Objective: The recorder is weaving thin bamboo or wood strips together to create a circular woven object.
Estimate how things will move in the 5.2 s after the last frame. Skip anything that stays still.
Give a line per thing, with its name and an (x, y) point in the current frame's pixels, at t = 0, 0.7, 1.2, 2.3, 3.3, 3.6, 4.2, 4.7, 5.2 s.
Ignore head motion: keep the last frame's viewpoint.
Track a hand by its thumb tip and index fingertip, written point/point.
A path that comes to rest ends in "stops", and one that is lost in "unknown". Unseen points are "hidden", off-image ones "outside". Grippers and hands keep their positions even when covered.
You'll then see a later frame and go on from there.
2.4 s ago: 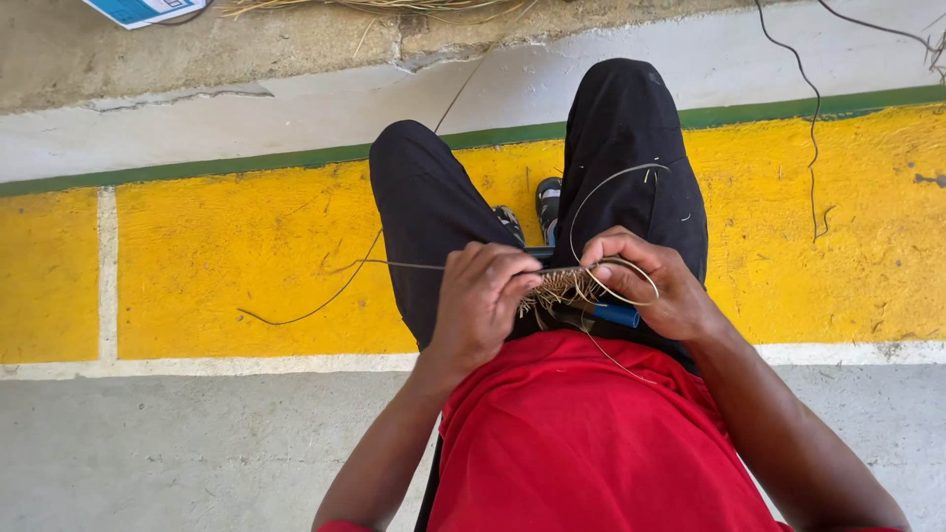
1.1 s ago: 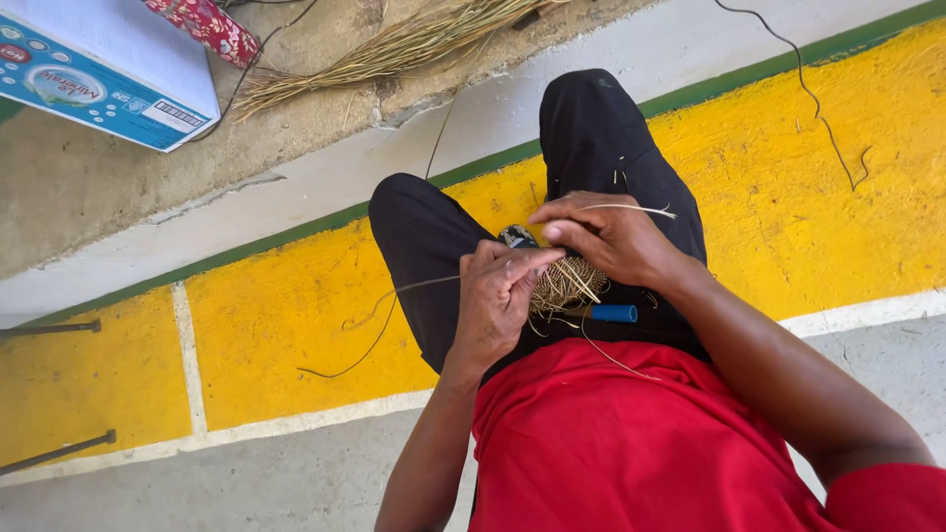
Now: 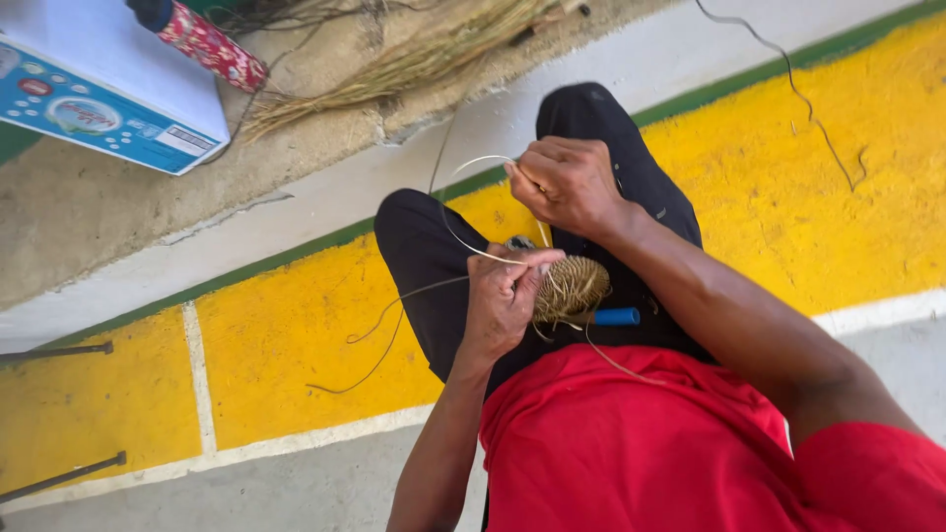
round woven fiber disc: (565, 287) (550, 293) (550, 295) (557, 315) (555, 298) (561, 298) (559, 285) (562, 290) (561, 295)
thin pale weaving strip: (495, 158) (587, 164) (587, 190) (611, 346) (576, 278) (576, 305) (594, 262) (461, 102) (536, 131)
left hand: (550, 263)/(561, 254) (533, 266)/(543, 256) (536, 271)/(546, 255) (546, 306)/(540, 299) (543, 279)/(553, 269) (543, 276)/(556, 267) (545, 267)/(555, 259) (548, 268)/(560, 257) (539, 267)/(553, 259)
right hand: (508, 166)/(542, 184) (573, 275)/(572, 264) (564, 283)/(564, 271) (565, 290)/(553, 289) (573, 272)/(574, 276) (553, 248)/(548, 248) (549, 233)/(548, 236) (487, 103)/(518, 131) (584, 253)/(589, 230)

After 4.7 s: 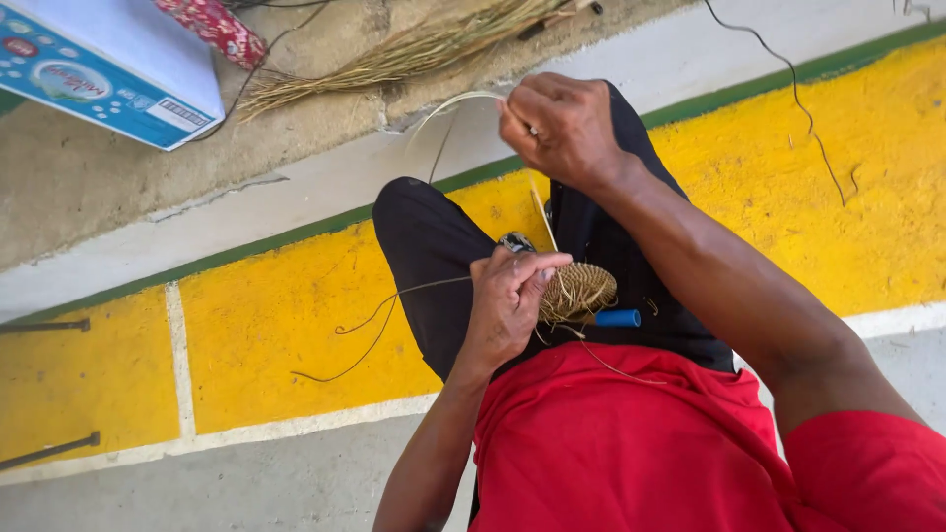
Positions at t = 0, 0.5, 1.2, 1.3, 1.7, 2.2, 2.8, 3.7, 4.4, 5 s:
blue-handled awl: (608, 318) (608, 318) (608, 318) (608, 318) (596, 330) (595, 335) (605, 313) (590, 315) (588, 315) (604, 326)
thin pale weaving strip: (480, 96) (562, 130) (615, 203) (621, 201) (606, 199) stops
left hand: (557, 268)/(570, 258) (548, 268)/(562, 260) (543, 276)/(547, 245) (542, 279)/(547, 248) (549, 281)/(550, 275) (545, 289)/(542, 281) (549, 286)/(536, 276) (563, 291)/(551, 280) (556, 294)/(540, 284) (559, 298)/(539, 289)
right hand: (504, 99)/(533, 129) (598, 255)/(604, 232) (597, 257)/(593, 242) (602, 255)/(599, 242) (605, 343)/(602, 322) (605, 354)/(593, 320) (595, 317)/(579, 278) (588, 326)/(570, 291) (591, 322)/(565, 297) (589, 335)/(570, 298)

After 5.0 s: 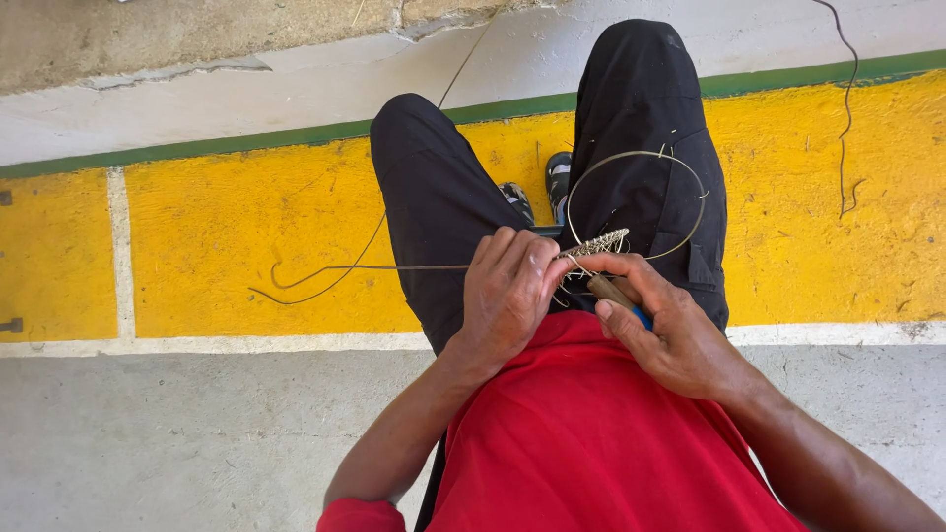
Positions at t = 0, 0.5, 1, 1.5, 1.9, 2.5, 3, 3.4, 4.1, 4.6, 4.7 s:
round woven fiber disc: (585, 248) (584, 248) (563, 236) (579, 281) (557, 289) (557, 285) (579, 270) (582, 256) stops
blue-handled awl: (619, 300) (621, 301) (636, 306) (637, 325) stops
thin pale weaving strip: (668, 157) (668, 157) (668, 157) (668, 157) (704, 325) (699, 249) (671, 182) (581, 145) (646, 66) (688, 131) (685, 131)
left hand: (573, 262)/(556, 249) (565, 261)/(546, 248) (554, 228)/(526, 207) (567, 283)/(553, 265) (554, 317)/(521, 302) (537, 298)/(505, 289) (570, 259)/(572, 246) (569, 245)/(578, 236) (568, 222)/(595, 209) (570, 229)/(592, 210) (570, 230)/(591, 210)
right hand: (600, 306)/(584, 263) (599, 310)/(578, 260) (611, 318)/(599, 258) (618, 279)/(616, 248) (598, 320)/(601, 299) (606, 296)/(614, 285) (600, 260)/(603, 246) (597, 192)/(601, 221) (646, 222)/(667, 192) (594, 237)/(605, 229) (594, 237)/(605, 229)

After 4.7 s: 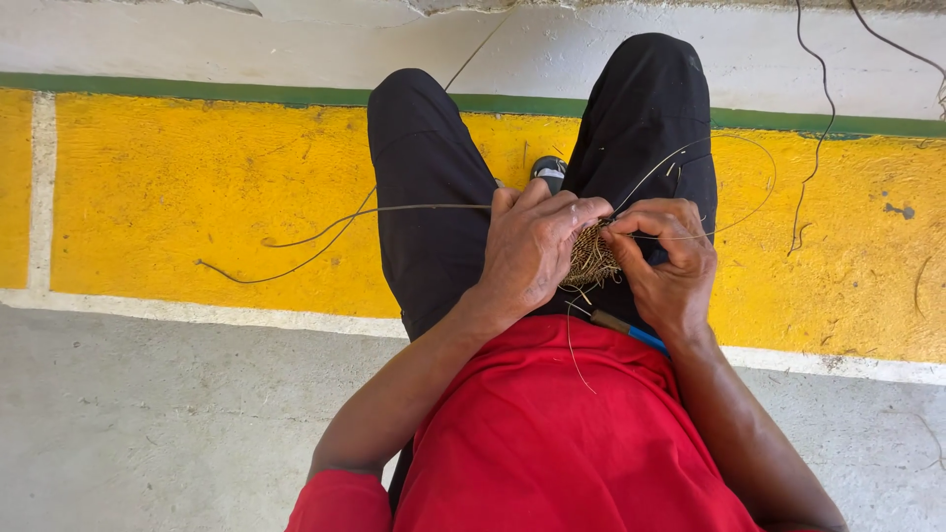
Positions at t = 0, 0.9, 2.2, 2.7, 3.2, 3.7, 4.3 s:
thin pale weaving strip: (732, 136) (684, 310) outside (658, 88) (672, 136) (649, 197) (615, 137)
left hand: (582, 224)/(609, 205) (563, 233)/(609, 216) (590, 222)/(609, 214) (580, 214)/(592, 209) (580, 215)/(592, 208) (580, 218)/(597, 209) (584, 229)/(602, 226)
right hand: (604, 234)/(617, 227) (618, 218)/(605, 205) outside (632, 225)/(649, 188) (622, 232)/(634, 224) (598, 240)/(601, 228) (637, 75)/(639, 77)

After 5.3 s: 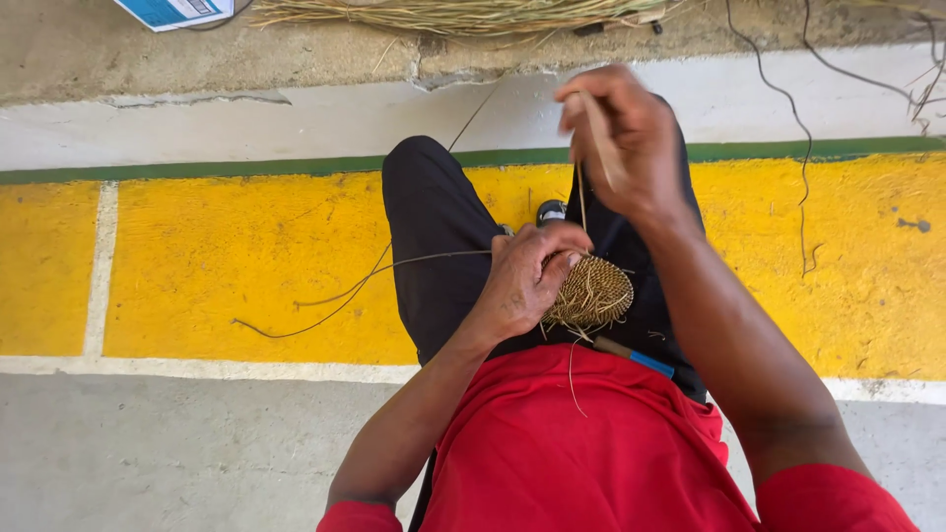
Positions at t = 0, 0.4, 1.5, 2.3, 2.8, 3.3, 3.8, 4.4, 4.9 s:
thin pale weaving strip: (581, 170) (625, 135) (642, 162) (668, 198) (648, 299) (626, 221) (603, 192) (669, 197) (656, 200)
left hand: (575, 256)/(587, 246) (577, 248)/(588, 243) (579, 251)/(587, 246) (580, 252)/(597, 242) (574, 267)/(601, 253) (576, 255)/(594, 250) (584, 266)/(598, 262) (575, 254)/(589, 252) (571, 257)/(589, 245)
right hand: (573, 98)/(562, 101) (627, 264)/(634, 246) (607, 262)/(614, 253) (594, 265)/(602, 251) (609, 249)/(601, 234) (619, 217)/(610, 208) (625, 92)/(636, 141) (778, 255)/(759, 240) (595, 277)/(600, 266)

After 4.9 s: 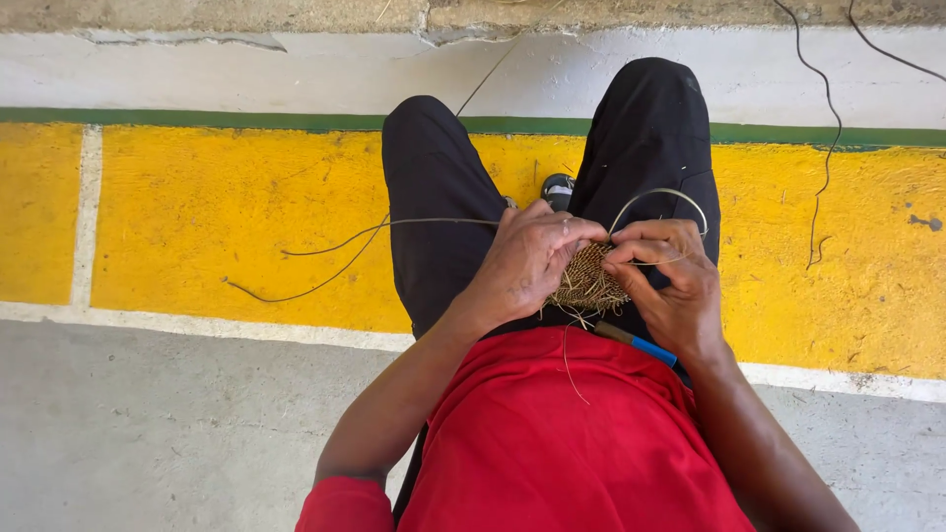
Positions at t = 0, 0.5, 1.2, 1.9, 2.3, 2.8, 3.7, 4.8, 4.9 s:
round woven fiber disc: (587, 276) (587, 276) (603, 279) (607, 282) (599, 296) (596, 286) (592, 289) (590, 301) (596, 296)
thin pale weaving strip: (677, 192) (655, 234) (641, 168) (622, 184) (668, 174) (668, 182) (671, 235) (651, 284) (621, 329)
left hand: (583, 245)/(602, 234) (581, 249)/(604, 233) (584, 252)/(608, 247) (589, 245)/(598, 239) (585, 251)/(588, 241) (580, 251)/(602, 244) (579, 266)/(607, 245) (568, 281)/(596, 265) (564, 288)/(595, 272)
right hand: (606, 268)/(613, 256) (601, 264)/(611, 255) (669, 150)/(664, 147) (648, 82)/(665, 136) (725, 78)/(701, 114) (634, 270)/(643, 260) (603, 271)/(612, 261) (605, 301)/(598, 280) (627, 284)/(617, 266)

